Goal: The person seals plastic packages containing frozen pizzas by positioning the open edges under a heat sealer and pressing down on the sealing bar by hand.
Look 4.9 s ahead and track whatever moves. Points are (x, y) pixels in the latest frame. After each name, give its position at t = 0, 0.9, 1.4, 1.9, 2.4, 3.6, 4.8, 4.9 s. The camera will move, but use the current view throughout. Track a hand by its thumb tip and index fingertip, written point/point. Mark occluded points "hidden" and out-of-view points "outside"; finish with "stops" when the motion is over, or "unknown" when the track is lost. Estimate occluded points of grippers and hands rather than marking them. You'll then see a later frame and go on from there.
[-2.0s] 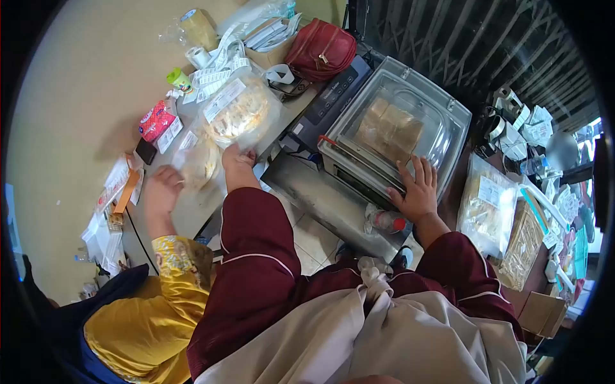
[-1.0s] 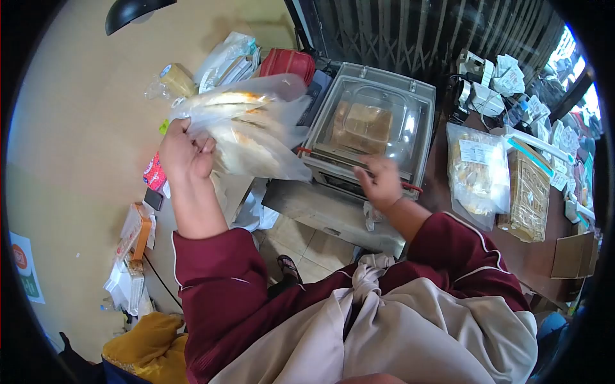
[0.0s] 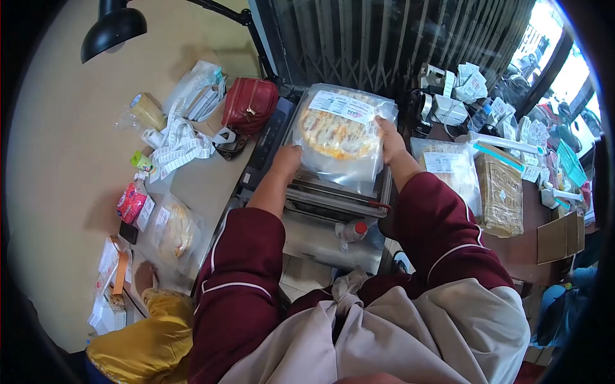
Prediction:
bagged pizza with label: (174, 230) (174, 232) (172, 231) (170, 219) (450, 230) (459, 175) (526, 247) (524, 243)
bagged pizza with label: hidden hidden hidden hidden (436, 277) hidden (558, 209) (558, 209)
left hand: (300, 149)/(303, 152) (178, 261)/(186, 260) (183, 268)/(177, 265) (132, 210)/(132, 206) (415, 233)/(411, 192) (414, 183)/(409, 184) (536, 248)/(546, 226) (536, 241)/(539, 198)
right hand: (376, 117)/(371, 117) (413, 226)/(407, 224) (410, 242)/(407, 235) (419, 242)/(415, 235) (483, 213)/(432, 218) (496, 173)/(490, 167) (530, 257)/(530, 246) (537, 256)/(538, 245)

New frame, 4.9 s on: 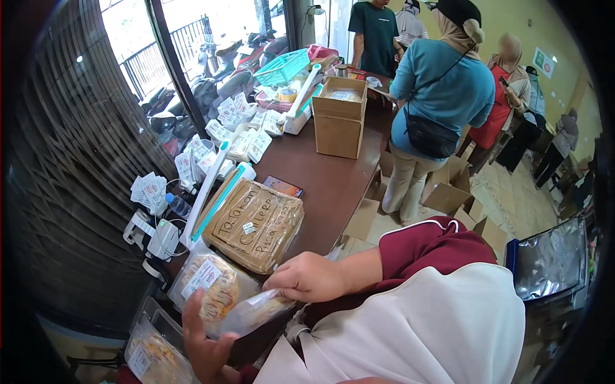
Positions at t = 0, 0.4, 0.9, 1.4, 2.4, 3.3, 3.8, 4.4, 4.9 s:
bagged pizza with label: (258, 311) (250, 291) (258, 229) (264, 220) (244, 212) (244, 203) stops
white and teal heat sealer bar: (207, 192) (207, 192) (207, 192) (207, 192) (207, 192) (216, 197) stops
left hand: (239, 335)/(200, 297) (220, 323)/(201, 307) (208, 248)/(216, 246) (222, 229)/(226, 230) (231, 211)/(216, 206) (210, 189)/(210, 194) stops
right hand: (282, 294)/(268, 290) (291, 262)/(270, 260) (295, 187)/(286, 195) (265, 175)/(264, 180) (248, 214)/(234, 204) (236, 212)/(224, 200) (227, 167)/(227, 169) stops

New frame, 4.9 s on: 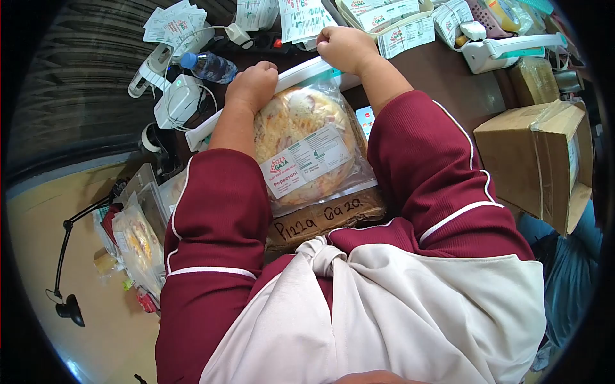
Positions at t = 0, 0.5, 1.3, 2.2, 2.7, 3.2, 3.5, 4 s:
bagged pizza with label: (304, 146) (304, 146) (304, 146) (422, 192) (458, 200) (449, 186) (451, 181) (451, 181)
white and teal heat sealer bar: (277, 84) (276, 86) (270, 86) (248, 77) stops
left hand: (269, 71)/(272, 69) (269, 71)/(274, 69) (254, 55)/(247, 41) (393, 225)/(381, 200) (435, 243)/(422, 211) (383, 261)/(381, 239) (192, 310)/(206, 284) (184, 290)/(174, 274)
right hand: (324, 43)/(323, 42) (323, 43)/(323, 42) (340, 16)/(338, 10) (470, 198)/(466, 184) (455, 220)/(472, 195) (442, 216)/(454, 189) (454, 212)/(446, 182) (349, 236)/(323, 227)

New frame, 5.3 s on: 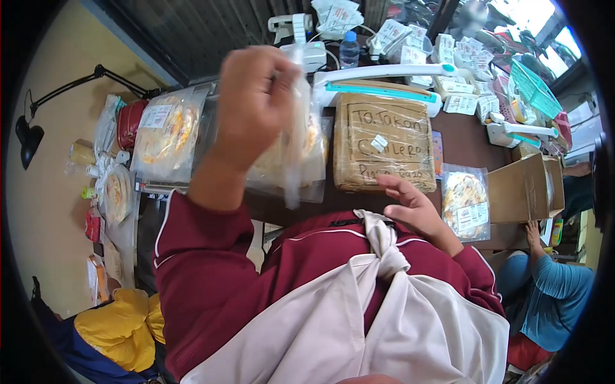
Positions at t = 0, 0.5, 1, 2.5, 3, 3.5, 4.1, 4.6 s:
bagged pizza with label: (297, 125) (368, 159) (396, 169) (386, 179) (386, 180) (396, 162) (402, 155) (393, 136)
left hand: (292, 70)/(288, 70) (313, 100)/(310, 105) (359, 124)/(353, 126) (351, 140)/(345, 140) (351, 140)/(345, 139) (358, 111)/(350, 114) (396, 156)/(387, 131) (382, 119)/(368, 98)
right hand: (387, 212)/(381, 179) (435, 158)/(427, 154) (456, 160)/(451, 160) (434, 199)/(442, 185) (450, 186)/(448, 185) (444, 146)/(436, 152) (398, 156)/(402, 132) unknown

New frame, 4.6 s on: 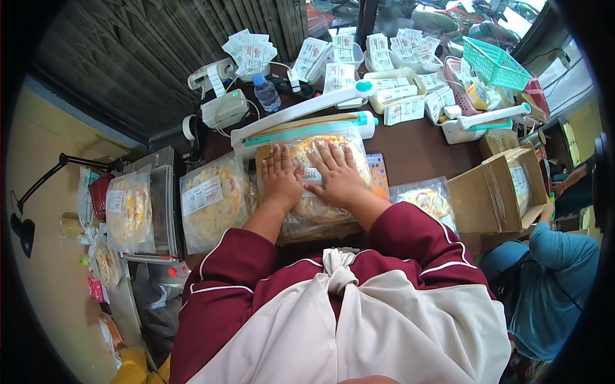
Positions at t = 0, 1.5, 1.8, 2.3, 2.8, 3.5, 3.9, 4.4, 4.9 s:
white and teal heat sealer bar: (304, 108) (306, 122) (305, 122) (304, 123) (305, 124) (305, 124) (304, 123) (308, 120) (303, 108)
left hand: (300, 166)/(283, 146) (301, 113)/(299, 116) (299, 112)/(297, 115) (298, 116)/(297, 116) (295, 124)/(297, 116) (299, 113)/(298, 117) (300, 118)/(300, 118) (296, 104)/(296, 102) (297, 190)/(277, 179)

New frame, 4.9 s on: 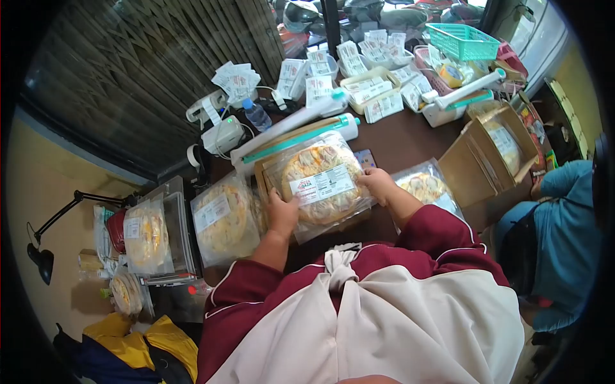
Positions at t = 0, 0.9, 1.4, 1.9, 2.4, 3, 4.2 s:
bagged pizza with label: (322, 182) (423, 203) (418, 205) (418, 199) stops
bagged pizza with label: (222, 220) (222, 220) (224, 218) (211, 212) (315, 203) (316, 218) (334, 221)
left hand: (293, 192)/(276, 186) (342, 228)/(343, 222) (247, 232)/(255, 224) (167, 217)/(166, 220) (249, 181)/(250, 183) (255, 203)/(252, 201) (336, 239)/(324, 207)
right hand: (355, 182)/(355, 181) (409, 212)/(418, 193) (393, 210)/(400, 195) (326, 249)/(309, 219) (343, 164)/(339, 169) (349, 182)/(340, 183) (345, 203)/(333, 202)

